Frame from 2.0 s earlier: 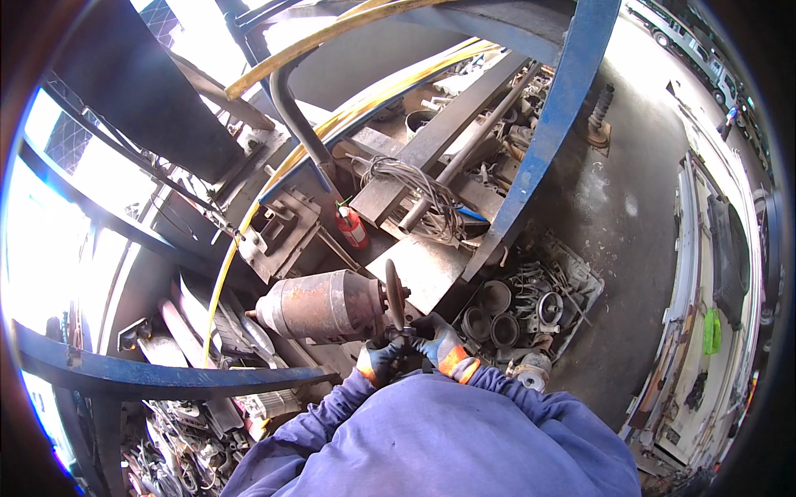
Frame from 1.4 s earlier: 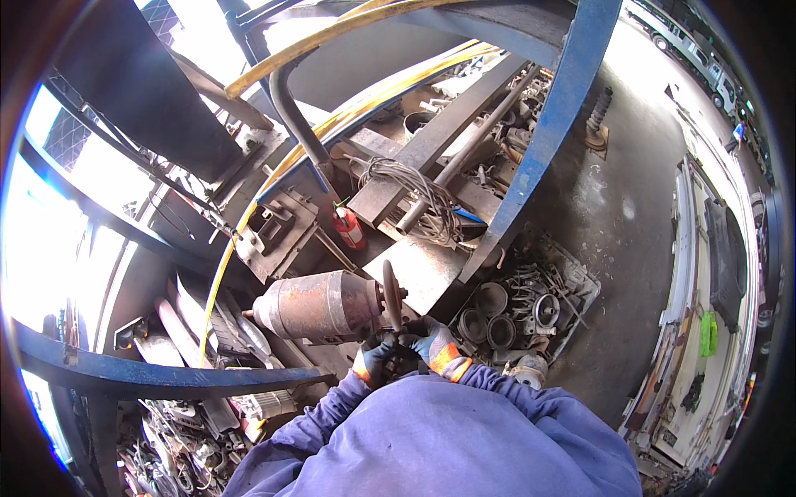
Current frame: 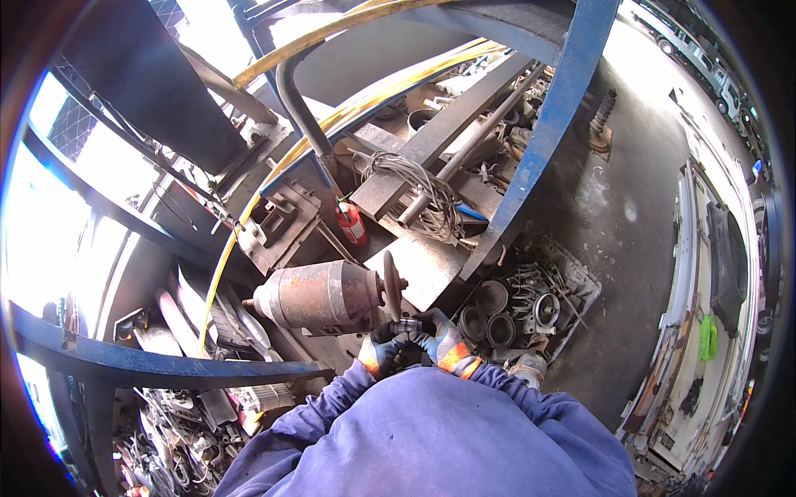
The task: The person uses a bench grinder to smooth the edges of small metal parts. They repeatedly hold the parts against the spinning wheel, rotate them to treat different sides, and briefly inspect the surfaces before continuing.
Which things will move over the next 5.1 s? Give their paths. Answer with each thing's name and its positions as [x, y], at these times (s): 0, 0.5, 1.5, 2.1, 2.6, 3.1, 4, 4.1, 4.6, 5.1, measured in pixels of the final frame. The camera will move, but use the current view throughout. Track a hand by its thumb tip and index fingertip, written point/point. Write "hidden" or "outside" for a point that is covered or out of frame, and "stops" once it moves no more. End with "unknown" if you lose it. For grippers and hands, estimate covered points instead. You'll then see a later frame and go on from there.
left hand: [409, 334]/[413, 328] [394, 331]/[401, 326] [395, 330]/[401, 329] [408, 333]/[414, 331] [393, 333]/[401, 331] [391, 329]/[398, 329] [408, 332]/[411, 329] [406, 333]/[408, 330] [390, 332]/[396, 332] [390, 335]/[396, 332]

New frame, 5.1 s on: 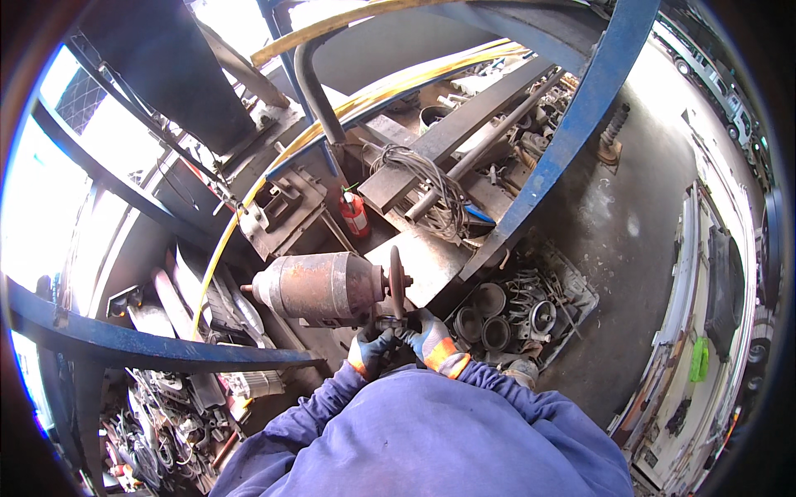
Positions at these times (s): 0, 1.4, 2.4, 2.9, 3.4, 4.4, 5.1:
small cylindrical metal part: [393, 326] [394, 324] [402, 323] [412, 321] [399, 324] stops
left hand: [390, 331]/[395, 328] [388, 329]/[393, 325] [402, 331]/[406, 328] [412, 329]/[416, 323] [399, 330]/[403, 328] stops
right hand: [396, 331]/[407, 318] [394, 332]/[398, 323] [405, 329]/[413, 318] [414, 330]/[419, 319] [403, 328]/[409, 319] stops

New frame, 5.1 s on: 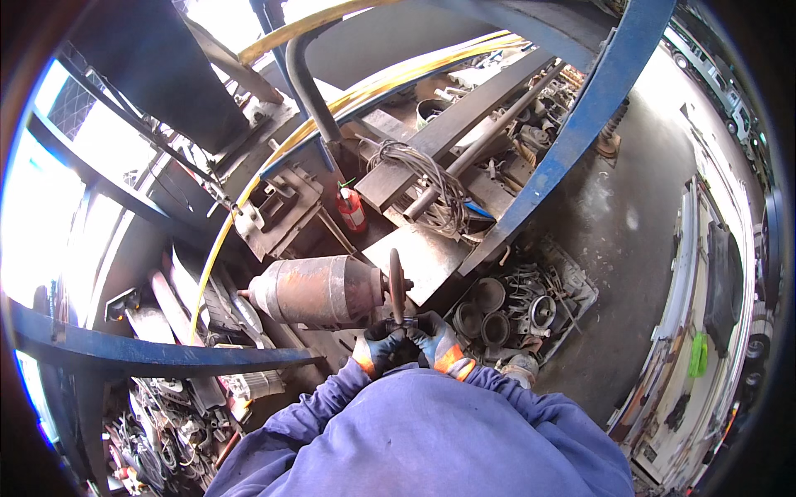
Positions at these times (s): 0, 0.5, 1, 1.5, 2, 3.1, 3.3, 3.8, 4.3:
small cylindrical metal part: [403, 324] [391, 343] [402, 341] [408, 340] [406, 341] [395, 326] stops
left hand: [404, 332]/[406, 326] [385, 349]/[395, 345] [381, 341]/[395, 342] [391, 337]/[411, 345] [410, 347]/[411, 343] [397, 333]/[394, 327] [396, 333]/[395, 326] [400, 334]/[400, 329] [407, 336]/[406, 330]
right hand: [406, 330]/[413, 325] [395, 356]/[397, 337] [396, 352]/[399, 337] [402, 350]/[407, 337] [414, 354]/[420, 337] [397, 343]/[400, 328] [395, 345]/[403, 330] [398, 347]/[407, 331] [402, 345]/[414, 328]

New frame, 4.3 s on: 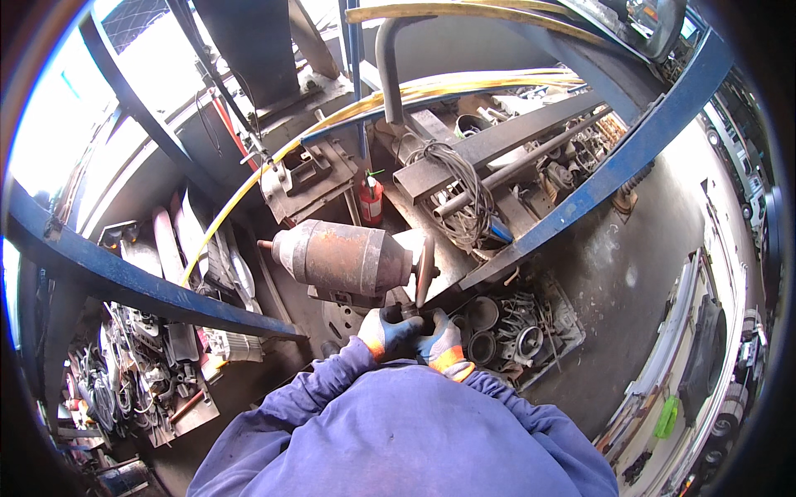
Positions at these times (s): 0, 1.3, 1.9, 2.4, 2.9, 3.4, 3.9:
small cylindrical metal part: [409, 316] [408, 316] [407, 314] [408, 317] [408, 316] [407, 317] [423, 353]
left hand: [419, 323]/[416, 318] [414, 320]/[411, 317] [414, 323]/[411, 319] [411, 320]/[411, 322] [420, 323]/[415, 318] [419, 327]/[418, 323] [428, 370]/[433, 336]
right hand: [410, 332]/[423, 319] [409, 332]/[419, 315] [408, 333]/[416, 321] [407, 334]/[416, 318] [408, 332]/[420, 321] [413, 335]/[423, 319] [440, 361]/[443, 347]

